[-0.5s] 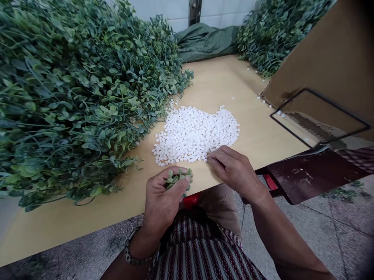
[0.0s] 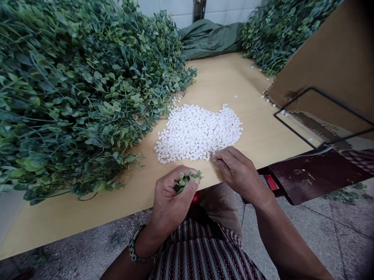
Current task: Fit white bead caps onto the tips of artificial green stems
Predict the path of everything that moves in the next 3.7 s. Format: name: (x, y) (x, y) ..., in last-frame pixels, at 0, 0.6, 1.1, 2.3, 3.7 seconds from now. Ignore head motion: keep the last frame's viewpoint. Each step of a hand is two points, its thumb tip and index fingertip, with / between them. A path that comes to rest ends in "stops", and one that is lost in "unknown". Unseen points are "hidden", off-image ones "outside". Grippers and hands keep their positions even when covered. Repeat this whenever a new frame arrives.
green leafy sprig: (187, 180) (190, 185) (197, 190) (198, 188) (197, 184)
white bead cap: hidden (221, 172) (221, 186) (217, 188) (211, 187)
left hand: (197, 179)/(201, 181) (203, 183)/(205, 187) (207, 189)/(213, 199) (206, 190)/(212, 197) (199, 179)/(203, 182)
right hand: (220, 160)/(214, 164) (221, 171)/(221, 173) (222, 184)/(223, 186) (219, 187)/(218, 187) (224, 181)/(219, 183)

